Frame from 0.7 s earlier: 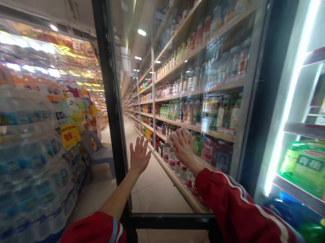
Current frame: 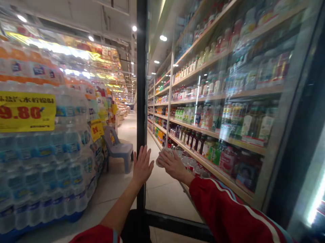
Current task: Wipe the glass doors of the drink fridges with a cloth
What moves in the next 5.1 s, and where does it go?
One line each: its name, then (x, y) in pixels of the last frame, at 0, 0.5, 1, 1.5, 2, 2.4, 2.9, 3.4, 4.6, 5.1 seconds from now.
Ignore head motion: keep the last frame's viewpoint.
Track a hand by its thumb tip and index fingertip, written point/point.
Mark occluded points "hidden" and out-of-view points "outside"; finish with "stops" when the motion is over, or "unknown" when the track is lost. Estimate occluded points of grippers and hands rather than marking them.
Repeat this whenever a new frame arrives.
small grey-white cloth: (164, 158) (153, 154) (156, 141) (163, 129) (174, 124) (189, 115) (204, 120) (228, 124) (242, 135) (269, 132)
left hand: (152, 159)/(151, 149) (144, 164)/(143, 154) (147, 159)/(145, 147) (154, 148)/(151, 136) (162, 141)/(157, 128) (167, 139)/(164, 126) (178, 138)/(176, 126) unknown
right hand: (165, 165)/(158, 160) (151, 164)/(145, 159) (155, 152)/(149, 143) (160, 140)/(155, 132) (169, 133)/(166, 124) (183, 124)/(181, 114) (197, 127)/(196, 117) (218, 129)/(221, 119) (235, 140)/(239, 129) (262, 136)/(273, 125)

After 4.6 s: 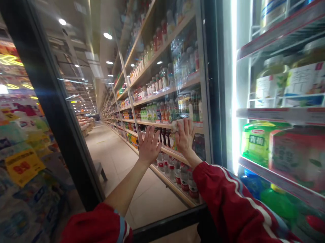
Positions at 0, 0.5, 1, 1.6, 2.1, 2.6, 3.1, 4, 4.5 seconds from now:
small grey-white cloth: (181, 126) (199, 118) (198, 110) (196, 105) (167, 111) (159, 114) (158, 119) (147, 130) (149, 135)
left hand: (160, 142)/(159, 131) (161, 140)/(162, 129) (154, 132)/(153, 120) (142, 127)/(139, 116) (144, 129)/(140, 116) (143, 129)/(140, 116) (143, 130)/(140, 116) (145, 135)/(147, 122) (150, 143)/(153, 134)
right hand: (178, 132)/(178, 122) (196, 123)/(200, 112) (196, 114)/(199, 103) (194, 107)/(198, 96) (165, 119)/(161, 109) (159, 121)/(155, 110) (160, 128)/(153, 119) (147, 140)/(145, 124) (153, 145)/(157, 129)

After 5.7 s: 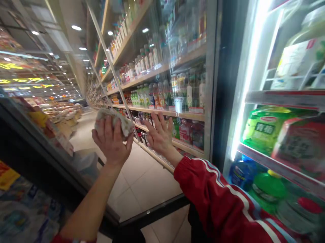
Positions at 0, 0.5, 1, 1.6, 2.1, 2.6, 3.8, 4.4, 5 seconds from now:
small grey-white cloth: (114, 124) (94, 123) (44, 125) (71, 115) (113, 112) (115, 119) (111, 107) (106, 127) (110, 121)
left hand: (132, 135)/(118, 120) (112, 133)/(101, 119) (68, 130)/(44, 119) (92, 125)/(78, 109) (127, 125)/(122, 110) (128, 130)/(125, 116) (127, 123)/(120, 106) (113, 137)/(99, 121) (94, 133)/(78, 116)
right hand: (148, 132)/(142, 120) (149, 132)/(145, 119) (149, 133)/(145, 121) (150, 134)/(146, 121) (150, 134)/(146, 122) (150, 136)/(146, 123) (151, 135)/(147, 122) (116, 131)/(109, 119) (109, 134)/(97, 122)

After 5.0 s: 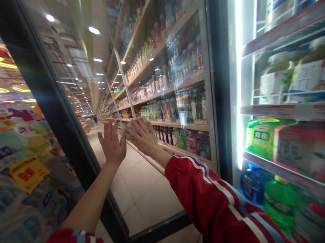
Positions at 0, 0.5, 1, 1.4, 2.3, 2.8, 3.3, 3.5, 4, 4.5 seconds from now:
small grey-white cloth: (135, 128) (155, 129) (161, 133) (171, 118) (177, 110) (174, 106) (169, 124) (155, 137) (155, 138) (160, 134)
left hand: (124, 137)/(117, 124) (145, 136)/(141, 124) (145, 135)/(141, 124) (145, 136)/(141, 124) (144, 136)/(141, 125) (145, 136)/(141, 125) (145, 136)/(141, 126) (145, 138)/(142, 126) (145, 141)/(143, 130) (144, 141)/(143, 131)
right hand: (134, 138)/(127, 128) (153, 137)/(148, 130) (158, 142)/(153, 134) (168, 126)/(168, 116) (172, 119)/(170, 108) (168, 115)/(170, 102) (165, 133)/(165, 122) (154, 145)/(150, 135) (155, 145)/(150, 136) (159, 141)/(156, 132)

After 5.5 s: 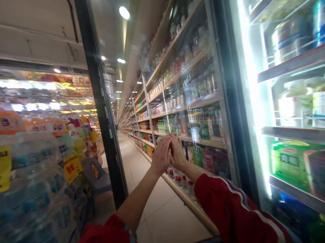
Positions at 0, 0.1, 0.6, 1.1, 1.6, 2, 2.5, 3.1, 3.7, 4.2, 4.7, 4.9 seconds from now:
small grey-white cloth: (164, 141) (166, 141) (134, 134) (127, 128) (145, 125) (160, 126) (165, 129) (155, 133) (168, 137) (179, 135) (201, 124) (188, 127)
left hand: (168, 150)/(170, 138) (173, 149)/(173, 137) (144, 140)/(140, 132) (136, 133)/(131, 124) (151, 132)/(152, 124) (166, 133)/(169, 125) (170, 140)/(171, 128) (152, 150)/(147, 137) (154, 148)/(149, 137) (153, 148)/(148, 137) (154, 149)/(153, 138) (169, 145)/(170, 135)
right hand: (169, 152)/(168, 137) (176, 149)/(176, 135) (176, 147)/(173, 139) (176, 148)/(173, 139) (176, 147)/(173, 139) (176, 148)/(173, 139) (177, 147)/(175, 138) (154, 141)/(152, 132) (162, 147)/(160, 138) (178, 142)/(173, 134) (199, 131)/(200, 121) (184, 137)/(183, 127)

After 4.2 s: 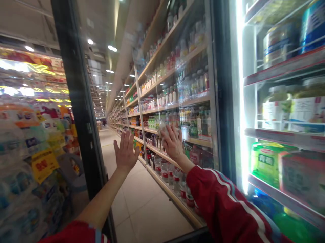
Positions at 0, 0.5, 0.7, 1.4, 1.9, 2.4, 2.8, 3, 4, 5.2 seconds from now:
small grey-white cloth: (168, 132) (190, 123) (177, 125) (188, 106) (190, 102) (185, 100) (159, 107) (176, 98) (151, 113) (149, 114)
left hand: (138, 146)/(133, 133) (140, 147)/(139, 135) (156, 143)/(158, 132) (163, 128)/(163, 118) (157, 124)/(156, 113) (143, 123)/(141, 111) (138, 123)/(135, 112) (132, 123)/(129, 111) (151, 117)/(148, 105) (148, 120)/(151, 111)
right hand: (166, 139)/(162, 131) (188, 130)/(190, 119) (173, 135)/(172, 124) (186, 114)/(186, 104) (186, 109)/(188, 99) (182, 106)/(185, 96) (159, 114)/(157, 105) (172, 104)/(175, 94) (161, 120)/(162, 107) (162, 120)/(162, 107)

